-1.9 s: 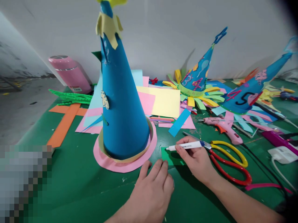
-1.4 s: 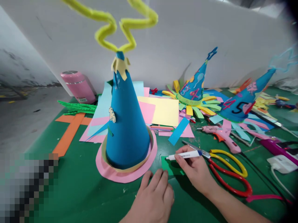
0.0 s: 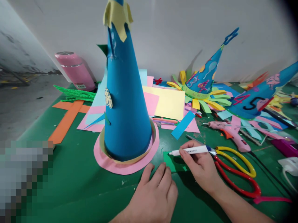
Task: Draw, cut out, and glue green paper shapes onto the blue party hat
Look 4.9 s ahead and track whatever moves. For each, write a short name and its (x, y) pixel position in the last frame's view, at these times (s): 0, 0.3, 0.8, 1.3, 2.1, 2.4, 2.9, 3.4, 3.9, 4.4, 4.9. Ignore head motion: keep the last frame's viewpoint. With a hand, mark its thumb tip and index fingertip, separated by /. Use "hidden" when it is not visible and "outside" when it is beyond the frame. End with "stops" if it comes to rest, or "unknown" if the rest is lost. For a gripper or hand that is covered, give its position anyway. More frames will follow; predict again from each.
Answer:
right hand: (181, 150)/(182, 154) (180, 150)/(181, 154) (179, 152)/(180, 154) (178, 154)/(178, 155) (179, 154)/(181, 158) (181, 151)/(182, 152) (180, 151)/(181, 153) (180, 150)/(181, 153) (181, 149)/(184, 154) (182, 151)/(187, 157) (181, 155)/(186, 161)

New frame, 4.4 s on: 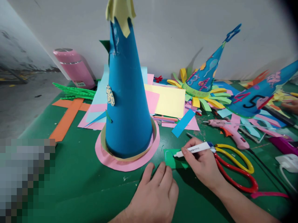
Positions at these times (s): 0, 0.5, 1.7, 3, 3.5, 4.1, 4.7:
white marker with blue end: (193, 150) (193, 153) (196, 158) (192, 159) (194, 159) stops
left hand: (175, 190)/(173, 182) (175, 188)/(172, 182) (174, 197)/(173, 182) (174, 192)/(172, 182) stops
right hand: (182, 148)/(187, 154) (182, 152)/(186, 158) (187, 157)/(188, 159) (181, 158)/(184, 163) (183, 156)/(187, 162) (183, 156)/(186, 162) (184, 156)/(189, 164)

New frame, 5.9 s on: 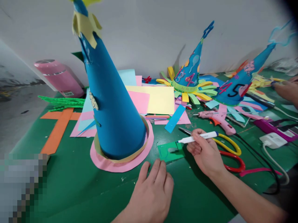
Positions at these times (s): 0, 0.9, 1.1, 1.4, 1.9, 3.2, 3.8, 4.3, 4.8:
white marker with blue end: (199, 138) (195, 149) (195, 148) (195, 148) (194, 146) (202, 145) (201, 144) (204, 138) (197, 139)
left hand: (171, 184)/(169, 176) (172, 184)/(169, 177) (176, 193)/(175, 184) (177, 199)/(176, 191) (175, 189)/(173, 180) (175, 194)/(174, 186) (176, 191)/(173, 187) (173, 185)/(172, 176) (173, 183)/(171, 176)
right hand: (193, 133)/(194, 138) (188, 147)/(182, 144) (191, 146)/(183, 145) (191, 144)/(185, 143) (189, 143)/(186, 143) (201, 143)/(192, 139) (200, 142)/(193, 139) (196, 139)/(192, 131) (189, 143)/(184, 137)

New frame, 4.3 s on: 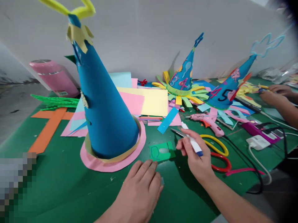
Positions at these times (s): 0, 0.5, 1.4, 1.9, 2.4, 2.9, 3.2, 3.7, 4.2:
white marker with blue end: (191, 139) (186, 140) (179, 139) (195, 144) (179, 175) (180, 176) (193, 170) (197, 161) (183, 172)
small green paper piece: (163, 152) (163, 152) (162, 153) (164, 154) (160, 162) stops
left hand: (160, 184)/(161, 176) (161, 183)/(161, 176) (160, 184)/(160, 177) (164, 191)/(164, 181) (161, 189)/(160, 180) (161, 188)/(159, 181) (162, 188)/(160, 182) (163, 188)/(160, 183) (163, 193)/(161, 186)
right hand: (185, 139)/(181, 132) (178, 144)/(173, 138) (171, 150)/(169, 141) (179, 154)/(175, 150) (176, 180)/(166, 181) (177, 180)/(167, 179) (183, 177)/(176, 172) (189, 166)/(183, 158) (179, 179)/(169, 171)

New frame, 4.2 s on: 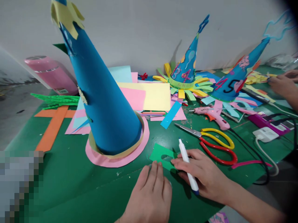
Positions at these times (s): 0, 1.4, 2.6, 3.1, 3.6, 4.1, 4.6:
white marker with blue end: (188, 166) (193, 150) (180, 144) (179, 144) stops
right hand: (184, 173)/(174, 165) (188, 157)/(179, 143) (172, 145)/(172, 146) (171, 145)/(171, 145) (171, 145)/(171, 146) (170, 148)/(170, 147) (171, 146)/(171, 150)

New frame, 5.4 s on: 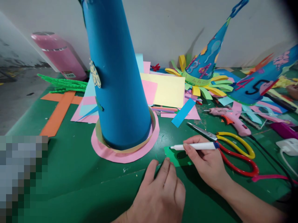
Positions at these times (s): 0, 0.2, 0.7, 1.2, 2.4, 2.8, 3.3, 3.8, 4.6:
white marker with blue end: (195, 147) (196, 147) (198, 147) (197, 149) (196, 149) (195, 149) (197, 148) (201, 152) (195, 150)
right hand: (186, 147)/(185, 148) (185, 146)/(186, 148) (187, 145)/(188, 149) (186, 147)/(188, 151) (186, 149)/(186, 152) (185, 149)/(186, 152) (189, 147)/(189, 151) (190, 149)/(189, 150) (186, 149)/(187, 154)

